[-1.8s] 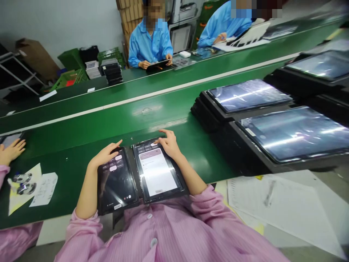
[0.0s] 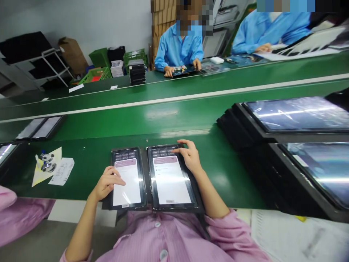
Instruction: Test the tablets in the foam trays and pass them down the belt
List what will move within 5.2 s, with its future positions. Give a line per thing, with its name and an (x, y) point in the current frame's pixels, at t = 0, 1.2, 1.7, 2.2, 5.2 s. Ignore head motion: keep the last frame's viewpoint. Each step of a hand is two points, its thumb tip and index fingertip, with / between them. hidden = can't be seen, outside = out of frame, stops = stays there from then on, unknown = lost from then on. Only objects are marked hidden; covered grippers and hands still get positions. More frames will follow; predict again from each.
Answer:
left hand: (116, 186)/(126, 186) (135, 167)/(142, 156) (136, 168)/(141, 156) (135, 167)/(141, 157) (106, 177)/(108, 167)
right hand: (180, 148)/(171, 152) (184, 162)/(184, 159) (184, 162)/(183, 159) (184, 162)/(181, 155) (201, 180)/(195, 167)

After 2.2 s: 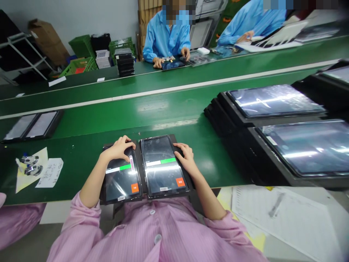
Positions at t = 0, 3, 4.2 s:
left hand: (129, 161)/(134, 150) (100, 174)/(101, 164) (112, 175)/(109, 159)
right hand: (175, 152)/(173, 145) (191, 166)/(185, 154) (162, 177)/(158, 173)

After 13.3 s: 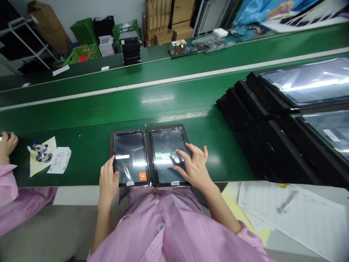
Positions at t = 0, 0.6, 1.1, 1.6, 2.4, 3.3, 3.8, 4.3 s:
left hand: (117, 171)/(114, 156) (116, 165)/(113, 148) (140, 151)/(143, 136) (134, 144)/(135, 136) (143, 131)/(143, 131) (146, 136)/(150, 135) (135, 133)/(141, 125) (135, 148)/(139, 128)
right hand: (173, 163)/(174, 149) (188, 160)/(196, 145) (175, 139)/(172, 134) (184, 127)/(174, 128) (187, 127)/(175, 130) (191, 123)/(181, 129) (189, 126)/(176, 129) (174, 138)/(176, 123)

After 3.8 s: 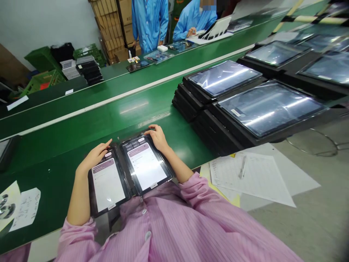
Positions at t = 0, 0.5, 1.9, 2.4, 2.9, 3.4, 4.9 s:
black foam tray with two tablets: (126, 172) (128, 171) (128, 169) (129, 169) (128, 169) (129, 169) (121, 148)
left hand: (108, 150)/(113, 140) (111, 164)/(111, 144) (115, 170)/(114, 147) (113, 165)/(120, 156) stops
right hand: (151, 131)/(144, 135) (144, 144)/(144, 130) (155, 145)/(154, 139) (153, 145)/(154, 143) (154, 145)/(153, 141) (154, 146)/(152, 141) (150, 125)/(149, 117)

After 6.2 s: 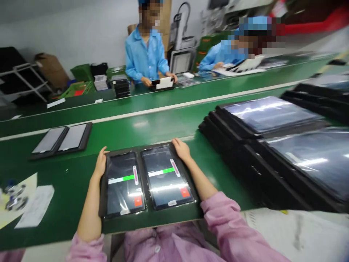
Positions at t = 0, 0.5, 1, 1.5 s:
black foam tray with two tablets: (145, 180) (145, 183) (144, 188) (143, 188)
left hand: (104, 154)/(106, 147) (104, 153)/(112, 154) (99, 171)/(100, 164) (100, 217)/(94, 195)
right hand: (172, 139)/(170, 143) (173, 139)/(172, 145) (178, 146)/(175, 150) (166, 224)/(160, 214)

